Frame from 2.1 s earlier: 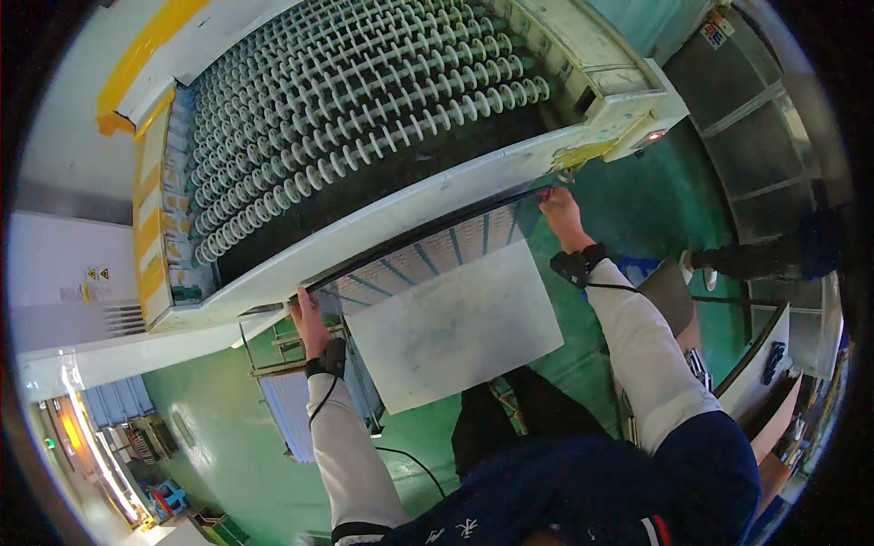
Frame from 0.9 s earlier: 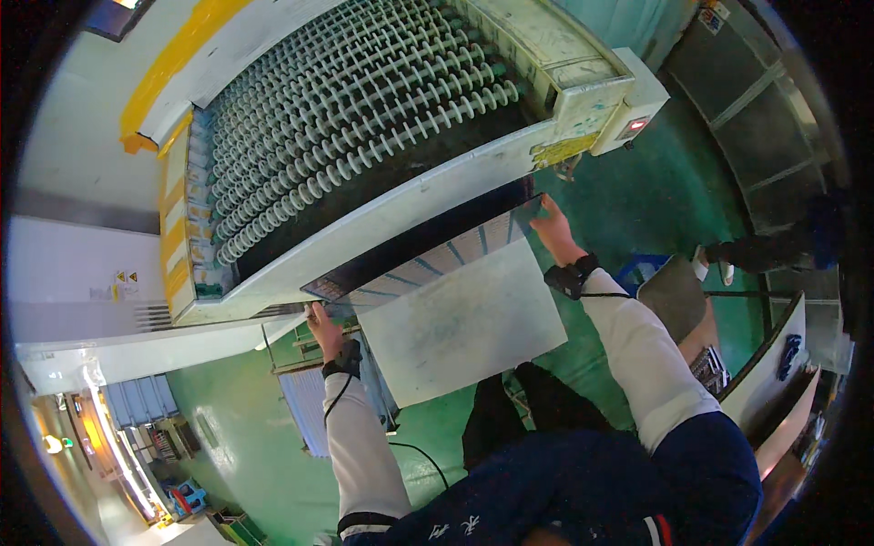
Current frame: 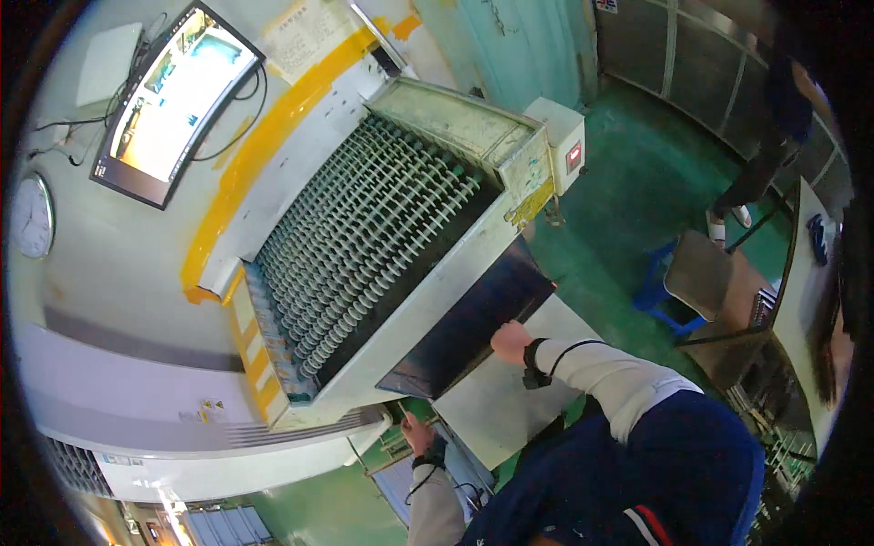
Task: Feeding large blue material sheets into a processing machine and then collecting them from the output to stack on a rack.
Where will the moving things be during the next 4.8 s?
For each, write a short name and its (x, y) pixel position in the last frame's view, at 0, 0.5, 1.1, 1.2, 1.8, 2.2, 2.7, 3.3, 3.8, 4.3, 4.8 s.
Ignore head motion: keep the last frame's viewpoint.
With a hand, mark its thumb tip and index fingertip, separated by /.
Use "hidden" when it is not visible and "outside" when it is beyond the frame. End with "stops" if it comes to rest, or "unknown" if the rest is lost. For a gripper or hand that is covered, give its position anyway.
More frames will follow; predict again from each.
blue-striped copper panel: (467, 328) (512, 365) (495, 379) (499, 369) (420, 339) (381, 307) (353, 225) (332, 227) (325, 221) (321, 215) (314, 209)
blue-striped copper panel: (490, 368) (500, 399) (465, 406) (451, 392) (404, 369) (392, 382) (391, 451) (398, 451) (401, 434) (405, 423) (392, 392)
left hand: (406, 412)/(411, 417) (426, 430)/(432, 433) (437, 442)/(441, 441) (442, 439)/(446, 436) (416, 425)/(423, 411) (396, 442)/(403, 427) (385, 500)/(388, 481) (398, 502)/(400, 482) (396, 490)/(401, 469) (400, 482)/(405, 463) (393, 454)/(396, 438)
right hand: (505, 347)/(507, 347) (536, 368)/(536, 366) (506, 366)/(505, 361) (496, 359)/(497, 351) (468, 331)/(484, 331) (461, 276)/(459, 285) (396, 244)/(401, 245) (345, 248)/(349, 254) (344, 275)/(335, 255) (333, 264)/(327, 243) (412, 242)/(413, 241)

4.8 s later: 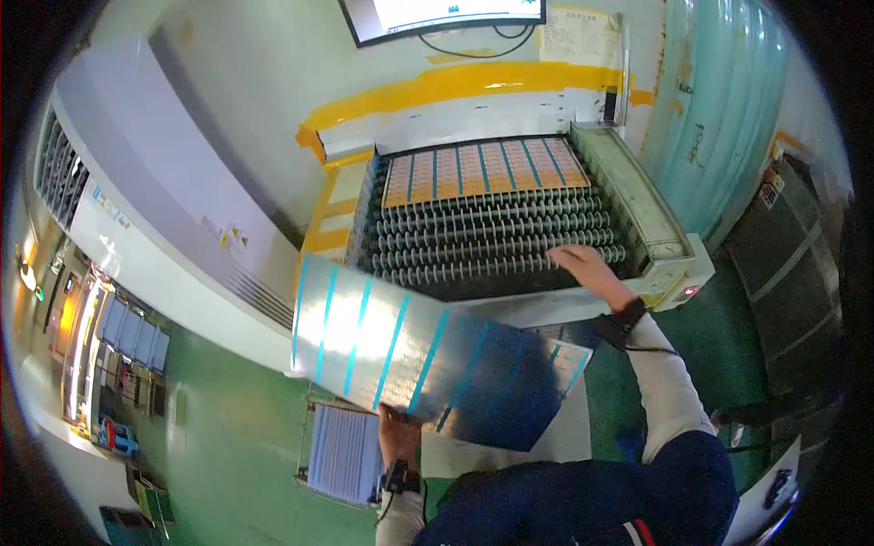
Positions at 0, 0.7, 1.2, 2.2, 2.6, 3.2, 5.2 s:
blue-striped copper panel: (426, 355) (493, 287) (505, 287) (485, 248) (497, 238) (489, 234) (477, 233)
left hand: (381, 405)/(396, 394) (442, 333)/(459, 323) (469, 329)/(477, 323) (474, 301)/(490, 307) (458, 282)/(465, 284) (478, 288)/(462, 264) (473, 293)/(464, 273)
right hand: (560, 257)/(555, 256) (616, 391)/(602, 392) (612, 357)/(594, 362) (604, 289)/(596, 293) (607, 276)/(598, 281) (529, 200)/(532, 185) (489, 170)/(488, 169)

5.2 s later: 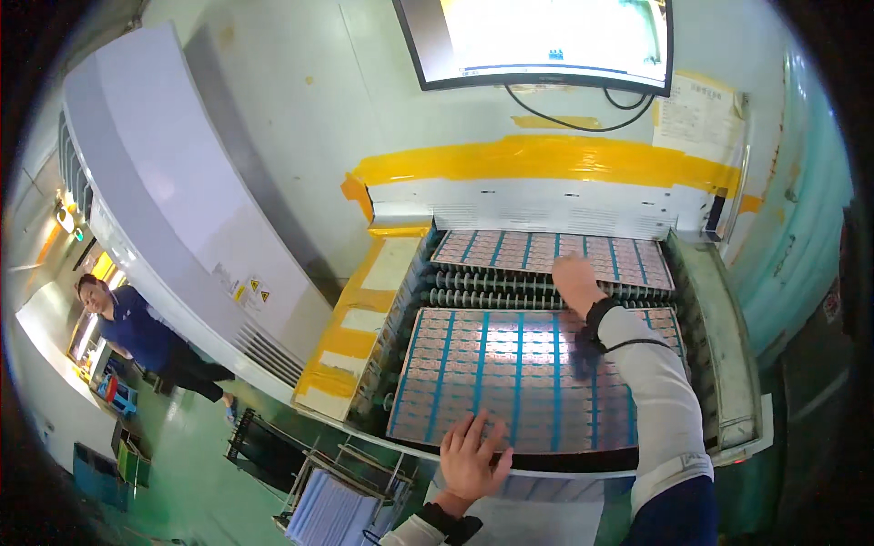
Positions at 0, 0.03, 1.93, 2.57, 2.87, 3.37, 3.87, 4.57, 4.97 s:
blue-striped copper panel: (550, 255) (549, 257) outside outside (499, 545) (514, 534) (510, 534) stops
blue-striped copper panel: (533, 378) (530, 380) outside outside (495, 542) (511, 532) (513, 532) (506, 531) (505, 535)
left hand: (507, 449)/(503, 426) (505, 450)/(501, 427) outside outside (466, 541)/(461, 538) (476, 533)/(477, 530) (476, 534)/(482, 531) (475, 537)/(477, 535) (466, 534)/(467, 532)

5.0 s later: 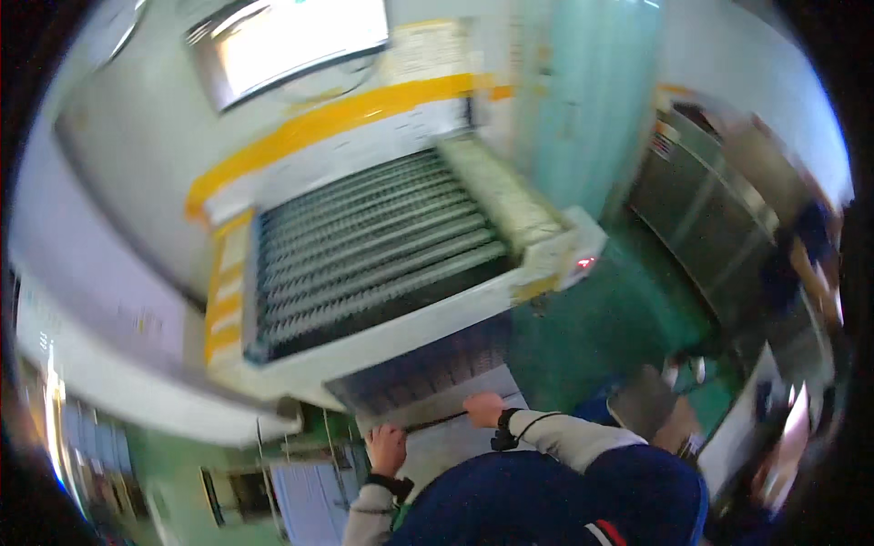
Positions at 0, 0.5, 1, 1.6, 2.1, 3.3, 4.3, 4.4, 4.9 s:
blue-striped copper panel: (434, 420) (433, 420) (440, 416) (454, 405) stops
blue-striped copper panel: (436, 423) (432, 423) (441, 418) (454, 408) stops

